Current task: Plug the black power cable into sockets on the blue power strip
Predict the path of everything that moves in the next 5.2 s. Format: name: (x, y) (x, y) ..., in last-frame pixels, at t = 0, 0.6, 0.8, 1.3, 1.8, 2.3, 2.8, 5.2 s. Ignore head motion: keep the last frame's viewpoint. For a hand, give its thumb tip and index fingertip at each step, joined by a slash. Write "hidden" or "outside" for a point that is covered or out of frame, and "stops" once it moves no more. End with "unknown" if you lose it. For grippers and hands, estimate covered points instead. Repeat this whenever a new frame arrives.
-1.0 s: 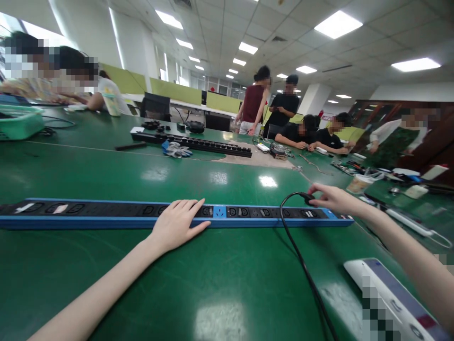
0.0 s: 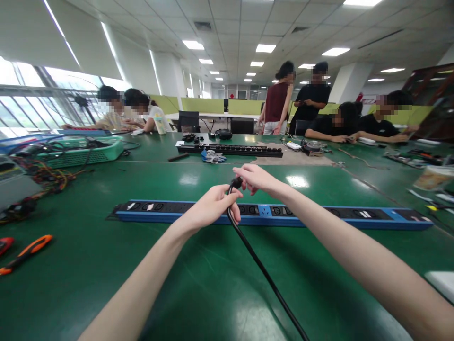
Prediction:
black power cable with plug: (258, 261) (216, 264) (206, 267) (204, 268) (206, 266) (201, 268) (198, 270) (198, 276)
left hand: (244, 194)/(244, 198) (150, 195)/(153, 197) (153, 196)/(155, 199) (152, 196)/(156, 199) (152, 197)/(157, 200) (153, 197)/(156, 200) (153, 197)/(156, 200) (160, 202)/(162, 204)
right hand: (235, 171)/(237, 179) (166, 191)/(174, 189) (162, 197)/(170, 196) (161, 197)/(169, 194) (165, 195)/(172, 199) (158, 198)/(165, 195) (156, 197)/(164, 196) (159, 202)/(168, 202)

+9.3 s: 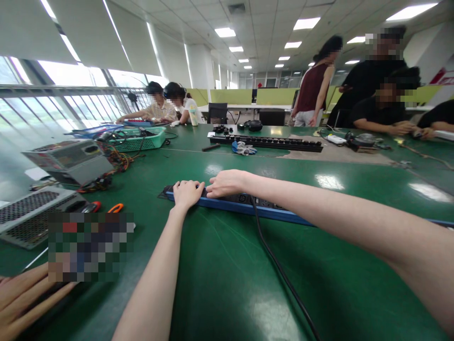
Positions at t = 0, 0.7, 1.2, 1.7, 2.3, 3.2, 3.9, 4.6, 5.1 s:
black power cable with plug: (264, 242) (263, 242) (264, 242) (263, 242) (269, 241) (274, 241) stops
left hand: (204, 183)/(201, 189) (203, 184)/(201, 189) (203, 184)/(201, 189) (202, 184)/(201, 189) (204, 183)/(201, 189) (205, 183)/(204, 188) (218, 190)/(220, 190) stops
right hand: (215, 193)/(215, 196) (213, 193)/(212, 195) (212, 192)/(212, 194) (211, 190)/(212, 193) (229, 181)/(227, 184) (227, 190)/(225, 191) (224, 193)/(224, 196) stops

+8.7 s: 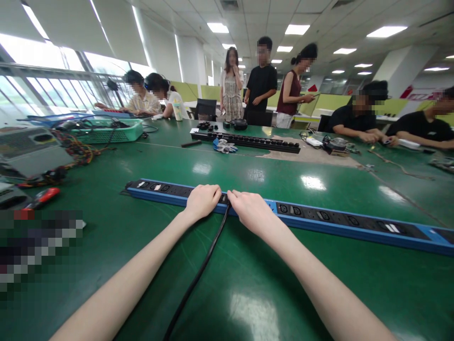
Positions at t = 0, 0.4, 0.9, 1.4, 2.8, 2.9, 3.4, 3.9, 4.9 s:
black power cable with plug: (206, 263) (207, 263) (204, 267) (208, 261) (246, 275) (245, 275) (244, 274) (244, 274) (280, 263)
left hand: (221, 190)/(218, 197) (220, 190)/(217, 197) (220, 191)/(217, 197) (221, 190)/(217, 197) (222, 191)/(219, 196) (221, 191)/(219, 196) (253, 196)/(250, 199) (262, 198)/(258, 202) (264, 198)/(259, 204)
right hand: (238, 201)/(229, 196) (227, 194)/(231, 194) (228, 193)/(230, 192) (230, 190)/(233, 191) (270, 201)/(271, 199) (271, 201)/(271, 199) (269, 200)/(271, 199) (268, 200)/(269, 199) (302, 171)/(303, 172)

